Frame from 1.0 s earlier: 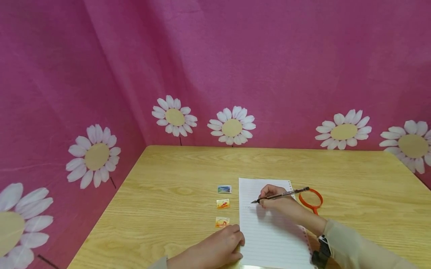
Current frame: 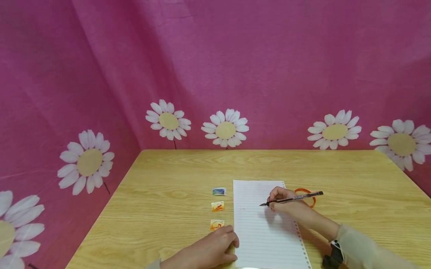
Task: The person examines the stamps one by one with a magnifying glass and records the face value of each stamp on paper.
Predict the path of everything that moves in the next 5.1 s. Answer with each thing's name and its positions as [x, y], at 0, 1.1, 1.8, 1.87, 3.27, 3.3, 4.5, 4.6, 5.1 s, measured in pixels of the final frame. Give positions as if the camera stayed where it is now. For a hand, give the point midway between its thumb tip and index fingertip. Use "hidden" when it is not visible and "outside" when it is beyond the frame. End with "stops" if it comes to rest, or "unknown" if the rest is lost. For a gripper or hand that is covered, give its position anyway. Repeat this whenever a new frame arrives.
black ballpoint pen: [292, 199] [327, 198] [348, 199] [349, 199] [368, 199] [368, 200] [371, 207] [367, 210] [348, 212]
right hand: [270, 201] [299, 196] [317, 194] [319, 194] [333, 188] [333, 188] [348, 185] [346, 186] [329, 190]

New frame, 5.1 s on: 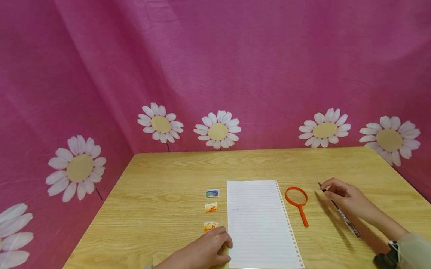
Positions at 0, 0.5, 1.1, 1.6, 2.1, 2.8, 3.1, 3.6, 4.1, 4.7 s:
black ballpoint pen: [338, 208] [327, 215] stops
orange magnifying glass: [298, 203] [298, 203] [298, 203] [298, 203] [298, 203] [298, 203] [299, 201] [297, 200] [299, 199] [289, 199]
left hand: [232, 249] [233, 248] [232, 249] [222, 221] [210, 206] stops
right hand: [320, 188] [313, 192] [311, 194] [314, 194] [306, 203] [303, 213] [302, 215] [304, 212] [309, 211] [302, 209]

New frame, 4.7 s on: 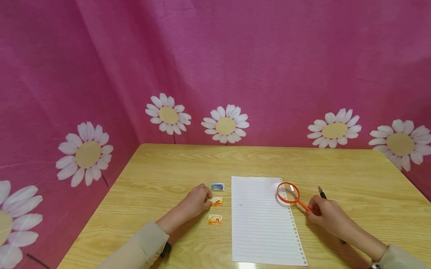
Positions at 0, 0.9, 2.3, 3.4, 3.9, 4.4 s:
orange magnifying glass: [294, 198] [281, 198] [260, 198] [243, 200] [238, 201] [235, 202]
right hand: [307, 209] [295, 205] [275, 203] [260, 202] [254, 202] [251, 202]

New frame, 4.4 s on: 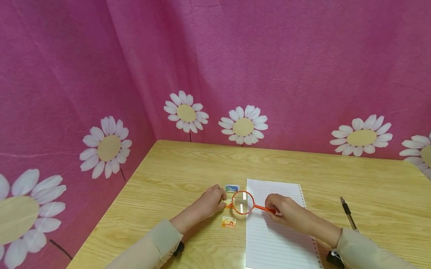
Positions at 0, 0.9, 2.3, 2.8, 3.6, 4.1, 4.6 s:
orange magnifying glass: [251, 205] hidden [253, 206] [256, 206] [264, 207] [272, 208] [281, 209]

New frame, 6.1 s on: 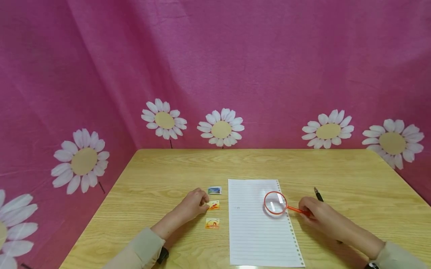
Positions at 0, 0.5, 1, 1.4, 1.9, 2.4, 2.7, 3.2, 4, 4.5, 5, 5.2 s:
orange magnifying glass: [283, 205] [291, 207] [297, 207] [301, 205] [303, 203] [305, 202] [306, 203] [304, 204] stops
left hand: [211, 203] [211, 203] [211, 202] [212, 202] [212, 202] [211, 202] [211, 202] [211, 202] [211, 202] [212, 201] [221, 209] [225, 214]
right hand: [299, 210] [306, 211] [314, 212] [317, 212] [318, 210] [319, 210] [318, 212] [313, 219] [309, 224] [308, 215] [313, 207] [314, 203]

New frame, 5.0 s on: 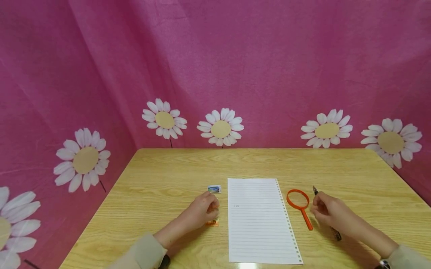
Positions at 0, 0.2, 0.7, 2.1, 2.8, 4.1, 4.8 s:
black ballpoint pen: [327, 214] [327, 214] [326, 214] [332, 215] [337, 214] [351, 191] [327, 200]
left hand: [220, 207] [224, 213] [232, 230] [235, 244] stops
right hand: [311, 206] [312, 201] [315, 194] [317, 189] [328, 194] [318, 190] [298, 201]

